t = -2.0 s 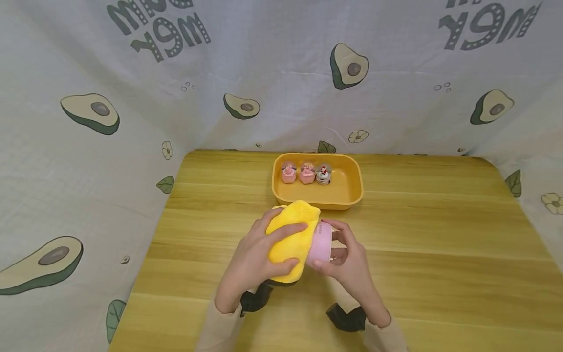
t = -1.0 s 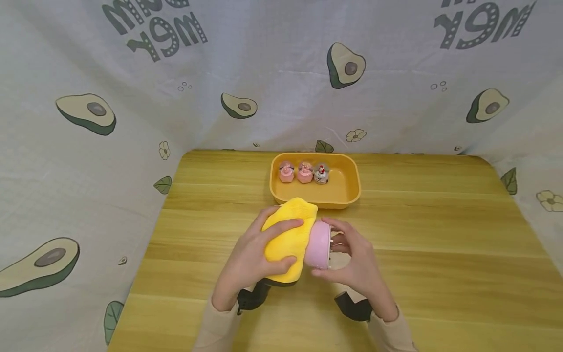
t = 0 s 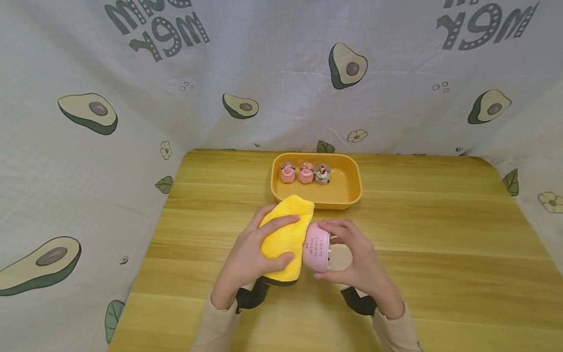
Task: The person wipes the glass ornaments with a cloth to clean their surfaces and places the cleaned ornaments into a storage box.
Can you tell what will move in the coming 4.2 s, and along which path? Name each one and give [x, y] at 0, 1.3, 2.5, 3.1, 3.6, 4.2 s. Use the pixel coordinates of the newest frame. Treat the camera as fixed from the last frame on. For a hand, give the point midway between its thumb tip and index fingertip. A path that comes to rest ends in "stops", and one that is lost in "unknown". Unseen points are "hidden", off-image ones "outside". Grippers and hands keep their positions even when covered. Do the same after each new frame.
right hand: [328, 250] [330, 251] [332, 241] [325, 259] [332, 238] [329, 252]

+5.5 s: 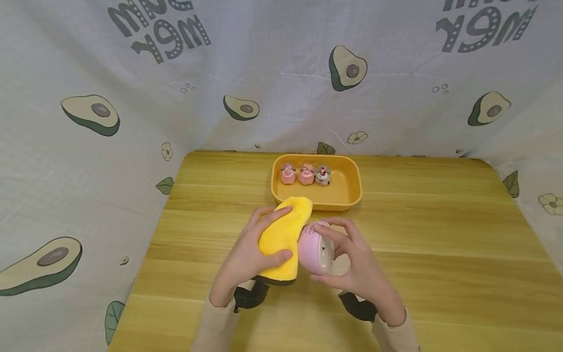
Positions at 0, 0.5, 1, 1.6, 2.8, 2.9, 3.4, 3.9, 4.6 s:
yellow cleaning cloth: [283, 239] [287, 233] [286, 236] [289, 227] [274, 223] [274, 224] [271, 226] [275, 229] [285, 237]
large snow globe with pink base: [310, 248] [313, 240] [313, 245] [324, 238] [324, 232] [324, 232] [337, 230] stops
left hand: [302, 232] [306, 232] [304, 234] [307, 227] [285, 220] [285, 220] [281, 222] [286, 225] [297, 231]
right hand: [324, 253] [329, 234] [324, 251] [335, 236] [349, 238] [349, 241] [355, 230] [351, 236] [357, 228]

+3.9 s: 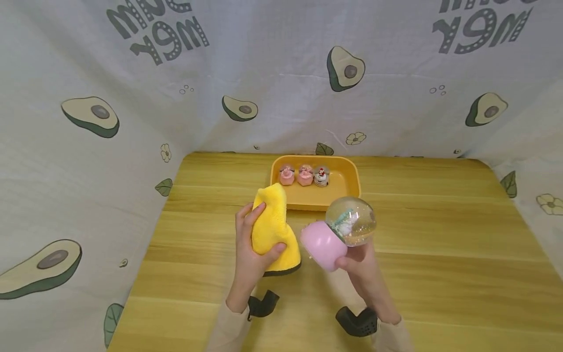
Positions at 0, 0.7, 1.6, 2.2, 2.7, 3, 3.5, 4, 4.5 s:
yellow cleaning cloth: [274, 230] [283, 237] [295, 243] [287, 243] [295, 240] [293, 240] [287, 240] [293, 240] [292, 242]
large snow globe with pink base: [339, 233] [336, 233] [327, 237] [321, 238] [330, 236] [326, 236] [322, 239] stops
left hand: [285, 225] [295, 232] [319, 243] [311, 239] [320, 242] stops
right hand: [350, 236] [355, 228] [341, 236] [334, 242] [341, 234] [336, 234] [335, 244] [338, 233] [334, 243]

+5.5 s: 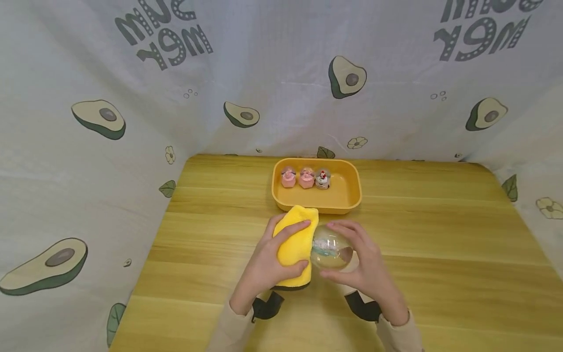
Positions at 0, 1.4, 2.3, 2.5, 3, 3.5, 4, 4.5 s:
yellow cleaning cloth: [296, 246] [293, 243] [288, 246] [291, 246] [287, 243] [286, 246] [289, 243] [284, 248]

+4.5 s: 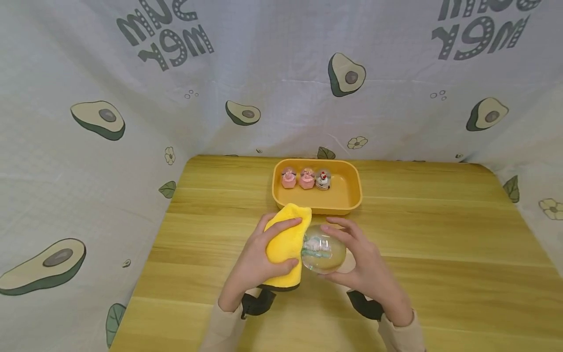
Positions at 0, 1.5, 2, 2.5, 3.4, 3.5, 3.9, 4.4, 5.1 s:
yellow cleaning cloth: [285, 246] [287, 251] [271, 252] [241, 260] [245, 274] stops
large snow globe with pink base: [318, 248] [330, 235] [332, 231] [339, 221] [349, 195] [349, 192] [346, 185] [340, 185] [341, 190]
left hand: [310, 242] [305, 243] [291, 248] [263, 257] [275, 269] stops
right hand: [330, 253] [352, 231] [351, 227] [353, 215] [364, 188] [364, 185] [361, 177] [354, 178] [353, 184]

